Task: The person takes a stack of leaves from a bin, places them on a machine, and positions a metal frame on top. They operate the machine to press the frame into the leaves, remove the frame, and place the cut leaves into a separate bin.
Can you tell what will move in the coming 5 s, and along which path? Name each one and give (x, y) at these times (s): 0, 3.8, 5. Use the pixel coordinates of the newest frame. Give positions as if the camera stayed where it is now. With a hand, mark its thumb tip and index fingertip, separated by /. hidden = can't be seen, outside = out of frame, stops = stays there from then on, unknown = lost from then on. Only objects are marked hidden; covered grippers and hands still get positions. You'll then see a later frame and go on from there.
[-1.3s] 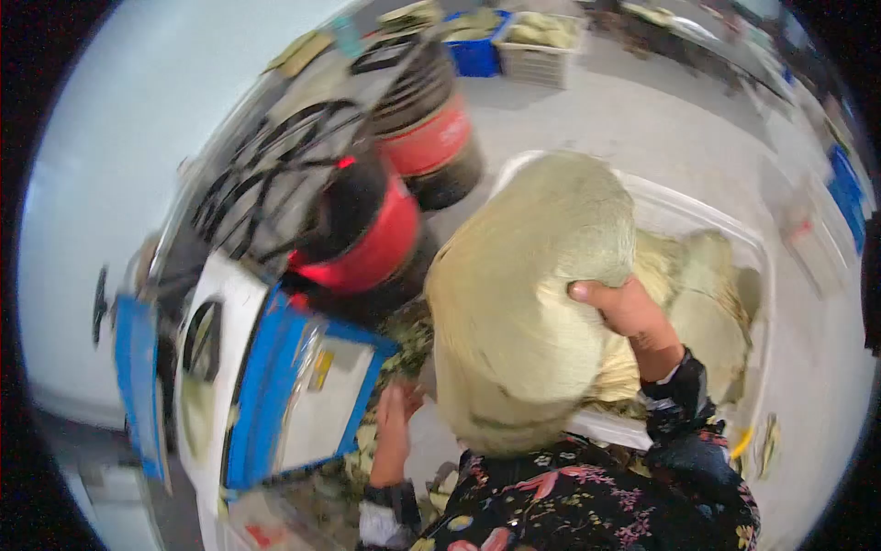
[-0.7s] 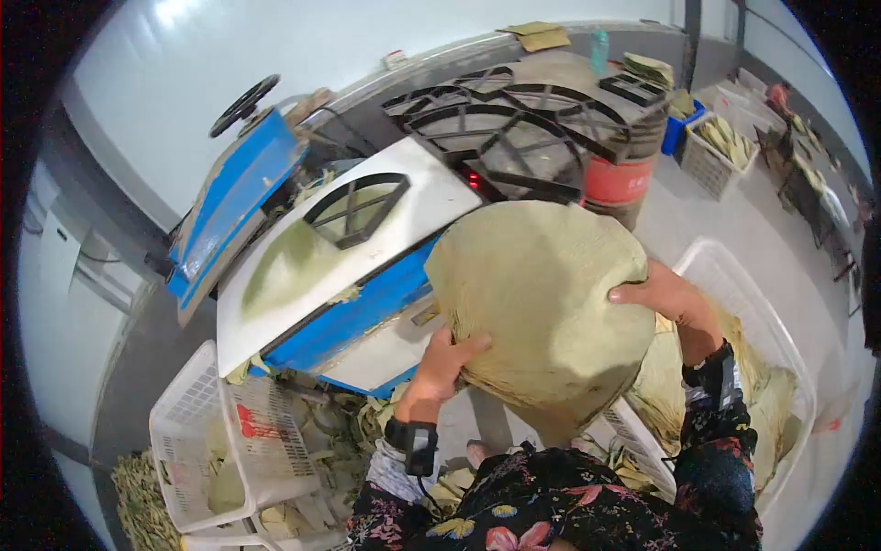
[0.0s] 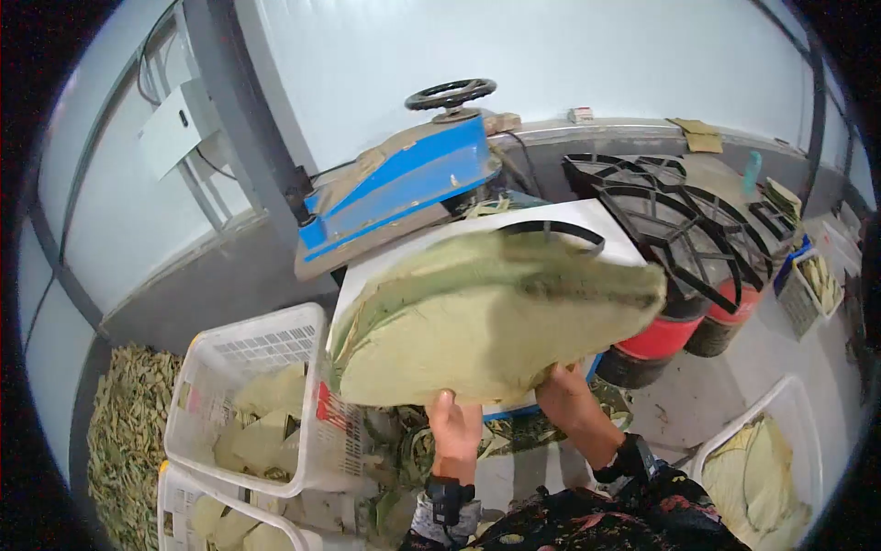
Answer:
stack of dried leaves: (489, 320) (471, 296) (454, 296)
fan-shaped metal cutting frame: hidden (682, 177) (466, 265)
left hand: (446, 392)/(443, 360) (488, 324)/(479, 315) (479, 326)/(479, 307)
right hand: (553, 368)/(543, 336) (684, 171)/(683, 169) (471, 255)/(459, 239)

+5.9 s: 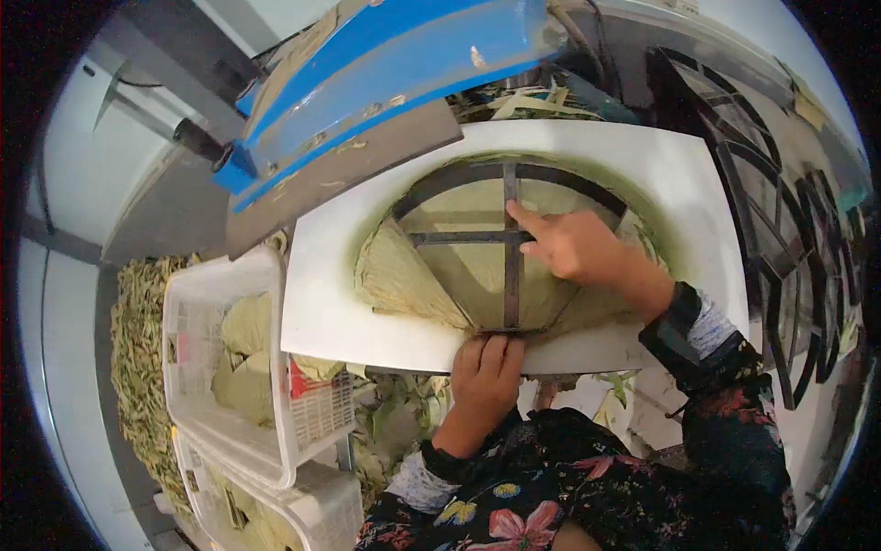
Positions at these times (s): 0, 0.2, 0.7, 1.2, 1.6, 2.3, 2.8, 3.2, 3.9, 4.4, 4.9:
stack of dried leaves: (489, 262) (492, 255) (506, 252) (506, 252) (506, 252) (506, 252) (506, 252) (506, 252) (506, 252) (506, 237) (504, 260)
fan-shaped metal cutting frame: (511, 241) (513, 241) (511, 239) (511, 244) (603, 252) (603, 252) (603, 252) (603, 252) (603, 252) (504, 249) (518, 256)
blue press swing arm: (392, 90) (392, 90) (390, 85) (381, 91) (403, 149) (464, 158) (469, 170) (472, 169) (393, 116) (389, 65) (389, 65)
left hand: (511, 360)/(517, 339) (496, 364)/(506, 344) (211, 125)/(196, 129) (198, 158)/(196, 161) (148, 244)/(167, 217) (179, 224)/(201, 203) (217, 253)/(234, 229) (206, 248)/(223, 230) (229, 225)/(186, 211) (525, 357)/(535, 309) (425, 497)/(421, 478)
right hand: (530, 251)/(516, 208) (530, 249)/(520, 210) (512, 368)/(510, 323) (506, 370)/(506, 329) (469, 406)/(485, 345) (582, 297)/(527, 334) (625, 304)/(575, 320) (596, 318)/(536, 308) (682, 259)/(684, 260) (656, 266)/(648, 237) (510, 255)/(505, 222)

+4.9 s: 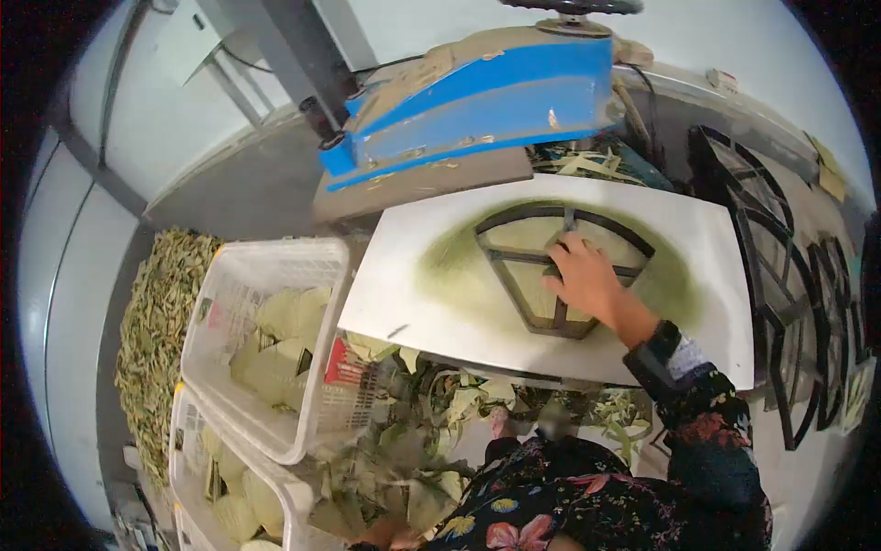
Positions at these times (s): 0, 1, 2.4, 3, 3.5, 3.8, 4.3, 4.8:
stack of dried leaves: (551, 273) (259, 369) hidden hidden hidden hidden hidden hidden
stack of dried leaves: hidden hidden outside hidden outside (729, 546) (728, 468) (617, 383)
fan-shaped metal cutting frame: (564, 264) (632, 280) (678, 314) stops
left hand: (422, 500)/(422, 482) (259, 412)/(255, 400) outside outside outside outside/(707, 550) (625, 537)/(643, 498) (391, 426)/(433, 376)
right hand: (556, 269)/(555, 243) (644, 273)/(654, 247) outside unknown

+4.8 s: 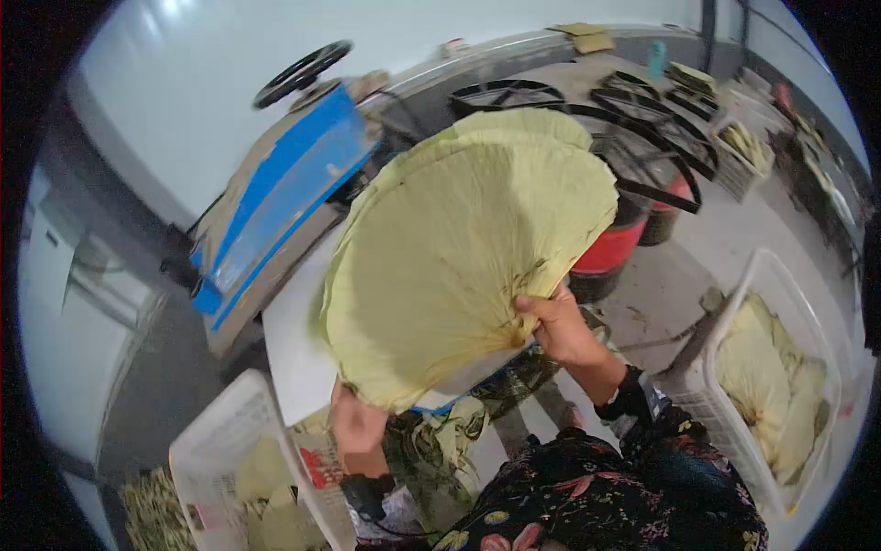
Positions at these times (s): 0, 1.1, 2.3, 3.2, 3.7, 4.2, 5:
stack of dried leaves: (461, 255) (381, 278) (385, 252) (379, 281) (381, 276) (380, 273) (381, 261)
fan-shaped metal cutting frame: (498, 209) (498, 209) (497, 196) (371, 254) (375, 250) stops
left hand: (341, 402)/(348, 353) (319, 357)/(306, 347) (414, 308)/(404, 286) (422, 323)/(419, 309) (416, 315)/(409, 298) (416, 313)/(411, 297) (417, 301)/(388, 268)
right hand: (518, 299)/(521, 262) (425, 304)/(412, 283) (496, 212)/(494, 203) (394, 243)/(389, 237) (398, 236)/(390, 231) (401, 239)/(390, 234) (409, 246)/(400, 240)

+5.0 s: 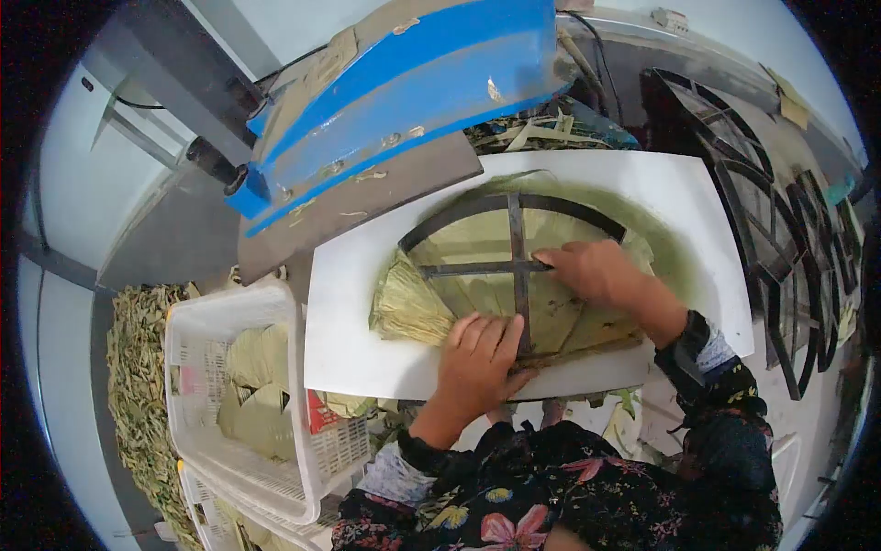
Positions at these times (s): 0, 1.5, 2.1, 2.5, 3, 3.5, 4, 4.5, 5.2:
stack of dried leaves: (509, 282) (649, 301) (649, 301) (649, 301) (649, 301) (649, 301) (649, 301) (516, 276) (501, 281)
blue press swing arm: (399, 103) (398, 146) (460, 169) (473, 188) (474, 192) (466, 183) (394, 87) stops
left hand: (530, 373)/(520, 318) (219, 257)/(223, 240) (177, 224)/(207, 208) (205, 250)/(226, 228) (242, 267)/(253, 240) (195, 233)/(212, 224) (415, 350)/(390, 303) (569, 371)/(568, 309) outside/(431, 541)
right hand: (552, 276)/(543, 255) (516, 391)/(513, 356) (475, 390)/(444, 356) (587, 350)/(557, 372) (596, 350)/(562, 365) (448, 376)/(439, 330) (671, 274)/(694, 257) (636, 280)/(634, 266) (513, 291)/(504, 252)

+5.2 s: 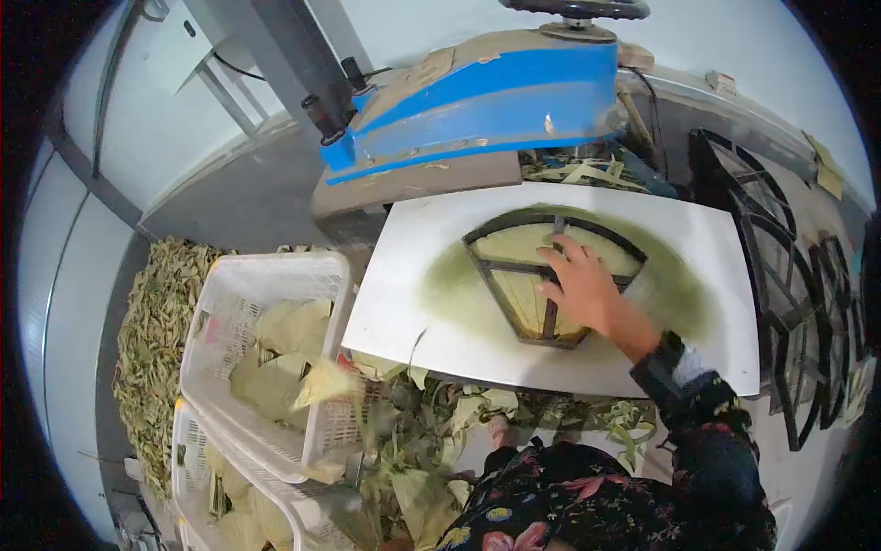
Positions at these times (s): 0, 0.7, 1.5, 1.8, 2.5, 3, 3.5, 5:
stack of dried leaves: (540, 275) (528, 382) (433, 444) (351, 392) (215, 322) (250, 328) hidden hidden
fan-shaped metal cutting frame: (553, 273) (583, 329) (676, 281) stops
left hand: (415, 548)/(409, 533) (510, 428)/(503, 404) (404, 438)/(402, 425) (329, 430)/(338, 402) (220, 356)/(217, 351) (286, 365)/(289, 351) (528, 494)/(536, 489) outside
right hand: (547, 286)/(546, 251) (597, 336)/(596, 316) (531, 462)/(523, 367) (416, 416)/(415, 367) (396, 385)/(405, 365) (436, 445)/(442, 435) (574, 550)/(586, 541) outside

